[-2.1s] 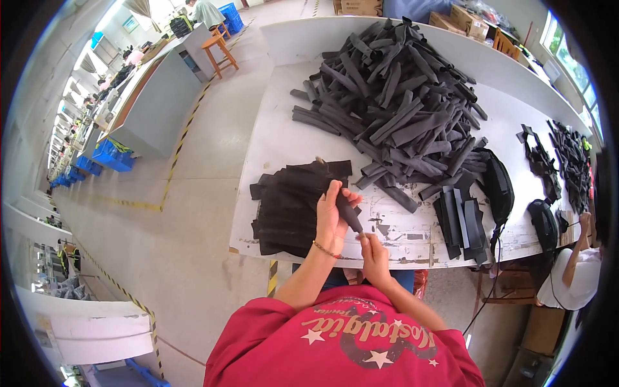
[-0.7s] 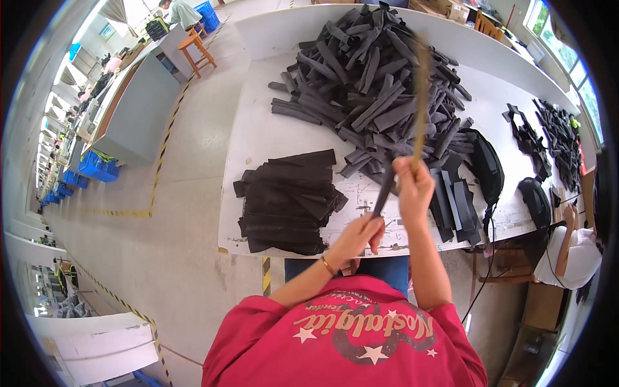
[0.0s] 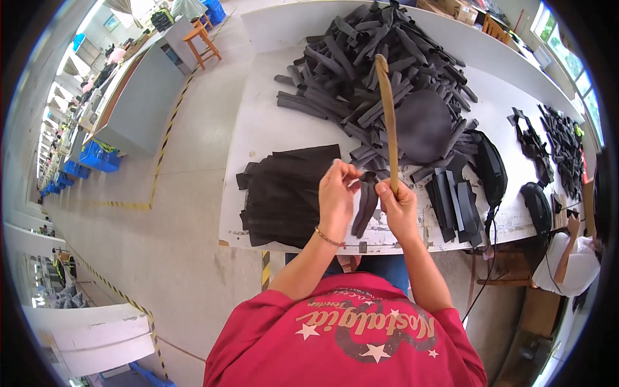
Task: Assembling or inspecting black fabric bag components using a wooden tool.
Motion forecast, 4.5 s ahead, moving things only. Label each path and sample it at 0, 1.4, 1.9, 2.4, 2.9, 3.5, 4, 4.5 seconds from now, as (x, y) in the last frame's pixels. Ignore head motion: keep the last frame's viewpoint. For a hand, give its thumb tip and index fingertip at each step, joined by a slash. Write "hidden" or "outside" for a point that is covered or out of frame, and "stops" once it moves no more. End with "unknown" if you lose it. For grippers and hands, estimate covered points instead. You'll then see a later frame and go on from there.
wooden stick: (390, 126) (358, 180) (330, 179) (355, 229) (354, 234) (360, 277) (380, 133) (477, 89)
black fabric sleeve: hidden (332, 164) (329, 182) (333, 198) (327, 193) (311, 198) (362, 195) (423, 163)
left hand: (349, 164)/(358, 169) (353, 171)/(354, 170) (325, 167)/(334, 168) (315, 158)/(328, 166) (316, 166)/(328, 173) (291, 147)/(299, 146) (336, 166)/(340, 164) (396, 236)/(392, 251)
right hand: (380, 185)/(377, 192) (397, 207)/(395, 202) (356, 218)/(357, 215) (376, 266)/(379, 270) (377, 269)/(379, 276) (399, 293)/(401, 301) (374, 201)/(376, 200) (442, 131)/(437, 135)

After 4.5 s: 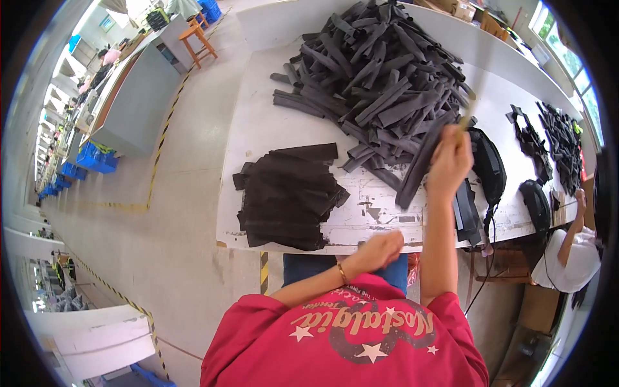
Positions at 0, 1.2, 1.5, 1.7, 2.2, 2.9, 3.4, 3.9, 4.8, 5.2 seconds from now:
wooden stick: (477, 87) (423, 48) (382, 142) (363, 149) (361, 149) (364, 194) (366, 195) (343, 177) (345, 234) (351, 236)
black fabric sleeve: (422, 163) (375, 82) stops
black fabric sleeve: hidden (314, 177) (314, 177) (315, 179) (339, 192) (283, 151) (283, 153) (341, 186) (317, 197) (309, 182)
left hand: (395, 236)/(391, 251) (326, 175)/(326, 163) (322, 181)/(322, 174) (324, 183)/(326, 178) (329, 196)/(351, 197) (286, 147)/(296, 136) (286, 150)/(295, 138) (347, 193)/(357, 183) (294, 147)/(304, 152) (268, 144)/(281, 144)
right hand: (441, 130)/(436, 134) (435, 92)/(427, 86) (398, 185)/(397, 183) (368, 198)/(369, 203) (364, 208)/(364, 208) (400, 229)/(395, 223) (400, 229)/(394, 223) (375, 214)/(371, 199) (378, 276)/(377, 277) (389, 268)/(396, 270)

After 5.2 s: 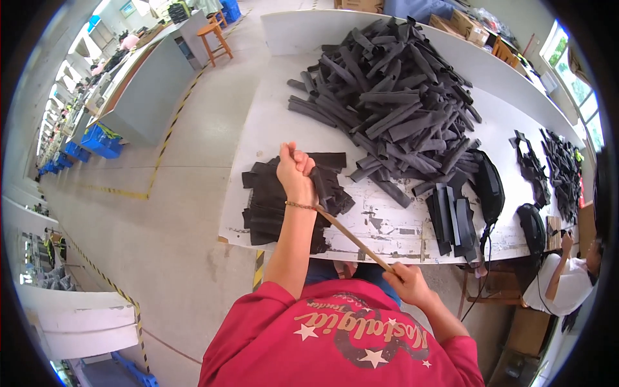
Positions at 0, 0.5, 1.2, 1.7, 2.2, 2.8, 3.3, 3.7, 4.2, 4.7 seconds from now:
wooden stick: (355, 241) (370, 174) (442, 114) (421, 98) (396, 125) (390, 135) (433, 59) (389, 175) (387, 189) (385, 191)
black fabric sleeve: (319, 185) (342, 175) (403, 187) (391, 174) (371, 204) (369, 200) (393, 97) stops
left hand: (285, 143)/(297, 145) (309, 140)/(318, 143) (400, 210)/(401, 213) (381, 177)/(380, 169) (369, 170)/(367, 175) (343, 157)/(350, 149) (332, 165)/(335, 162) (330, 160)/(330, 157) (332, 162)/(331, 158) (342, 161)/(342, 157)
right hand: (388, 275)/(395, 278) (373, 222)/(385, 208) (422, 166)/(421, 168) (415, 157)/(407, 160) (384, 185)/(384, 189) (381, 190)/(382, 195) (438, 94)/(432, 92) (415, 208)/(414, 203) (414, 216)/(413, 212) (412, 214)/(411, 207)

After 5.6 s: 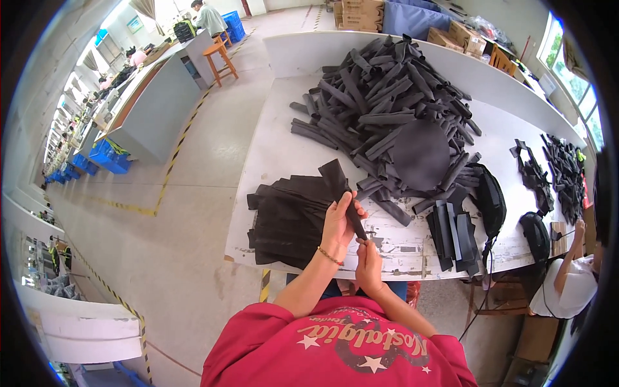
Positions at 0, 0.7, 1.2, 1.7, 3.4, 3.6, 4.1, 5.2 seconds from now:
wooden stick: (354, 221) (351, 231) (367, 239) (369, 263) (404, 155) (394, 175) (410, 154) (391, 203)
black fabric sleeve: (343, 198) (341, 200) (350, 204) (349, 224) (381, 255) (382, 237) (386, 216) hidden
left hand: (347, 193)/(355, 194) (344, 187)/(350, 192) (334, 180)/(354, 180) (270, 165)/(290, 176) (388, 231)/(394, 231) (377, 213)/(381, 216) (385, 237)/(388, 247) (338, 182)/(335, 178)
right hand: (362, 246)/(362, 239) (361, 258)/(359, 258) (381, 273)/(378, 278) (395, 296)/(393, 300) (404, 219)/(404, 219) (387, 230)/(392, 228) (395, 206)/(400, 210) (426, 230)/(423, 218)

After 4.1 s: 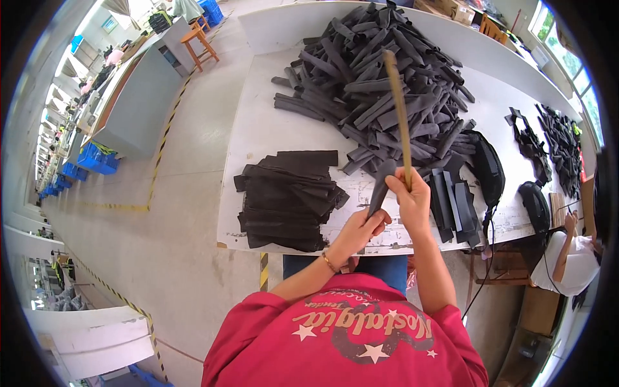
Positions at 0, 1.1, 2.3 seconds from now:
wooden stick: (401, 121) (385, 174) (346, 189)
black fabric sleeve: (308, 158) (316, 155) (337, 180)
left hand: (381, 211)/(385, 221) (326, 155)/(323, 151) (338, 176)/(346, 174)
right hand: (389, 177)/(395, 181) (423, 201)/(419, 189) (356, 223)/(355, 217)

